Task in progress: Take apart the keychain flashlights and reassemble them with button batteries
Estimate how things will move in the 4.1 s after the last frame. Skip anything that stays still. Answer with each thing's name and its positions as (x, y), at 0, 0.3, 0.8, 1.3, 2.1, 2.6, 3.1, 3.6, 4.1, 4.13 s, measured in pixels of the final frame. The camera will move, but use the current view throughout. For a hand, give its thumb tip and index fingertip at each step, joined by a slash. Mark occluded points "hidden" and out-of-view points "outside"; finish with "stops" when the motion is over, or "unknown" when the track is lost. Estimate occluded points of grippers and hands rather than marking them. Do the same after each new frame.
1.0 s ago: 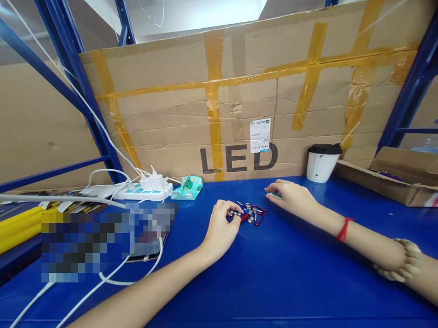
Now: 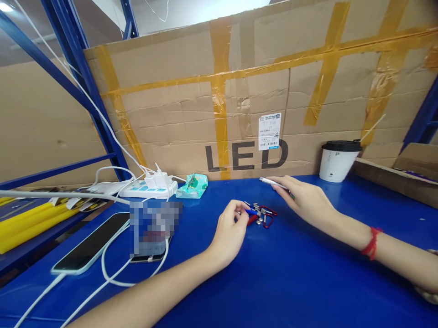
silver keychain flashlight: (272, 183) (258, 219) (250, 205) (252, 204) (241, 214) (244, 217) (240, 214) (242, 216) (240, 212) (240, 212)
silver carabiner with end cap: hidden hidden (262, 198) (263, 194) (256, 206) (259, 209) (257, 204) (259, 203) (253, 204) (253, 204)
left hand: (243, 213)/(250, 211) (250, 202)/(257, 223) (244, 195)/(245, 220) (251, 199)/(250, 214) (251, 207)/(253, 210) (257, 211)/(259, 212) (250, 206)/(253, 204) (252, 207)/(253, 200) (249, 206)/(255, 201) (249, 206)/(255, 201)
right hand: (274, 187)/(265, 179) (263, 222)/(247, 216) (266, 203)/(253, 191) (269, 193)/(258, 192) (261, 208)/(252, 209) (263, 208)/(260, 207) (262, 205)/(262, 204) (263, 202)/(264, 206) (260, 213)/(255, 208) (260, 214)/(255, 208)

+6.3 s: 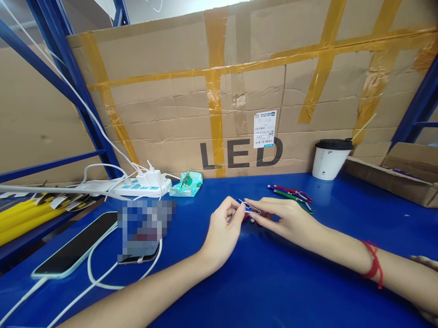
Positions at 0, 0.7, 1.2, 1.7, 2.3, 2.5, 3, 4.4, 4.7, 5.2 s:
silver keychain flashlight: (233, 215) hidden hidden (245, 210) (244, 206) (238, 204) (238, 215) hidden hidden hidden
silver carabiner with end cap: (252, 210) (250, 216) (251, 217) (251, 211) (257, 192) (261, 201) hidden hidden hidden hidden
left hand: (247, 204)/(242, 216) (246, 207)/(241, 220) (247, 209)/(239, 222) (248, 204)/(243, 217) (249, 206)/(250, 211) (243, 200)/(244, 207) (250, 210)/(251, 210) (227, 207)/(243, 203) (229, 212)/(248, 216) (231, 216)/(243, 215)
right hand: (254, 215)/(241, 205) (252, 216)/(238, 203) (253, 221)/(243, 220) (256, 213)/(246, 209) (259, 198)/(251, 197) (262, 201)/(260, 205) (253, 198)/(248, 203) (255, 203)/(253, 208) (259, 201)/(255, 205) (259, 200)/(254, 201)

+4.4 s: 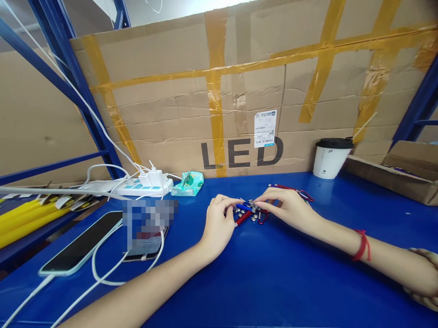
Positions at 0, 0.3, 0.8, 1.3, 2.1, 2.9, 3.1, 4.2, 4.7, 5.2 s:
green keychain flashlight: hidden hidden hidden hidden (281, 195) (278, 196) (277, 196) (246, 216) (244, 210) (243, 213)
green carabiner with end cap: hidden hidden hidden hidden hidden hidden hidden (260, 213) (251, 206) (250, 208)
left hand: (229, 206)/(244, 201) (230, 211)/(250, 214) (233, 215)/(244, 214) (234, 215)/(242, 209) (234, 218)/(243, 210) (234, 217)/(243, 214) (235, 218)/(245, 216) (239, 198)/(244, 223) (242, 195)/(238, 224) (243, 198)/(242, 214)
right hand: (256, 202)/(254, 206) (260, 200)/(256, 204) (260, 199)/(255, 200) (259, 199)/(252, 198) (283, 197)/(282, 194) (277, 197)/(278, 195) (277, 197)/(276, 195) (254, 216)/(243, 205) (254, 205)/(242, 205) (251, 206)/(241, 204)

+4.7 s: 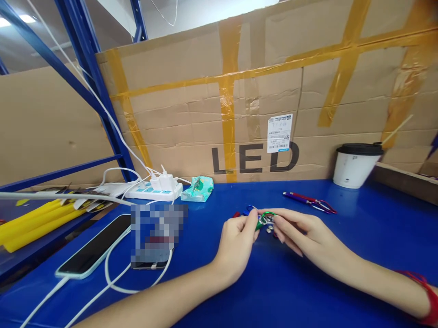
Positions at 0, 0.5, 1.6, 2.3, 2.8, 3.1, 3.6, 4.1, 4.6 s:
green keychain flashlight: (260, 222) (259, 226) (249, 220) (248, 221) (252, 223) (254, 225) (249, 225) stops
left hand: (259, 206)/(253, 237) (259, 208)/(257, 225) (257, 212)/(255, 211) (257, 212)/(259, 213) (263, 220)/(267, 215) (267, 224)/(266, 223) (260, 212)/(261, 215) (257, 211)/(257, 211) (257, 215)/(267, 218)
right hand: (271, 217)/(257, 216) (269, 218)/(256, 214) (273, 213)/(273, 217) (271, 223)/(265, 221) (267, 216)/(260, 214) (269, 216)/(267, 215) (273, 217)/(274, 216) (268, 221)/(272, 218) (267, 222)/(263, 212)

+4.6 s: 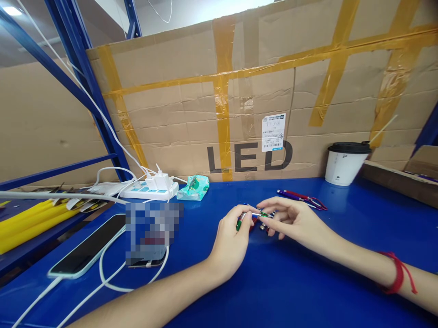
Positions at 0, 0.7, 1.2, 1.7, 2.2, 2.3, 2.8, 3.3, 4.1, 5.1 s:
green keychain flashlight: (240, 223) (243, 228) (246, 230) (247, 229) (257, 220) (258, 220) (248, 212) (249, 220) (251, 223) (240, 217)
green carabiner with end cap: (261, 215) (261, 217) (263, 224) (262, 222) (264, 205) (265, 205) (267, 198) (269, 212) stops
left hand: (250, 211)/(260, 214) (255, 215)/(262, 217) (255, 221)/(262, 223) (257, 217)/(261, 217) (265, 219)/(269, 230) (267, 222)/(269, 233) (255, 210)/(255, 222) (260, 215)/(261, 220) (261, 219)/(271, 222) (241, 218)/(250, 208)
right hand: (259, 218)/(256, 209) (263, 227)/(253, 227) (263, 231)/(246, 223) (265, 220)/(250, 218) (270, 208)/(258, 208) (270, 209)/(258, 208) (270, 203)/(261, 201) (268, 196)/(265, 208) (262, 210)/(266, 225) (264, 207)/(260, 211)

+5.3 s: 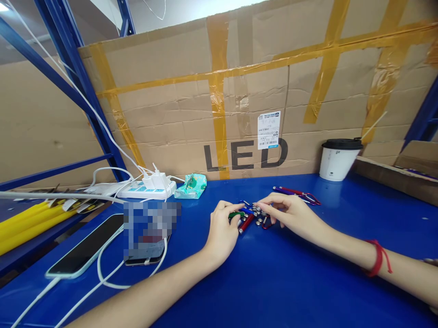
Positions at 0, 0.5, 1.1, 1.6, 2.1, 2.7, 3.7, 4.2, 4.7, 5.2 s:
green keychain flashlight: (235, 215) (232, 211) (228, 209) (224, 209) hidden hidden hidden hidden hidden hidden
left hand: (236, 215)/(246, 205) (228, 207)/(245, 200) (223, 210)/(237, 209) (223, 213)/(233, 209) (238, 214)/(243, 216) (239, 214)/(242, 216) stops
right hand: (258, 205)/(255, 210) (256, 210)/(254, 214) (260, 213)/(254, 214) (260, 214)/(255, 215) (260, 205)/(255, 204) (266, 193)/(287, 208) (261, 200)/(277, 211) (258, 214)/(259, 221) (257, 217)/(249, 225) (254, 215)/(249, 210)

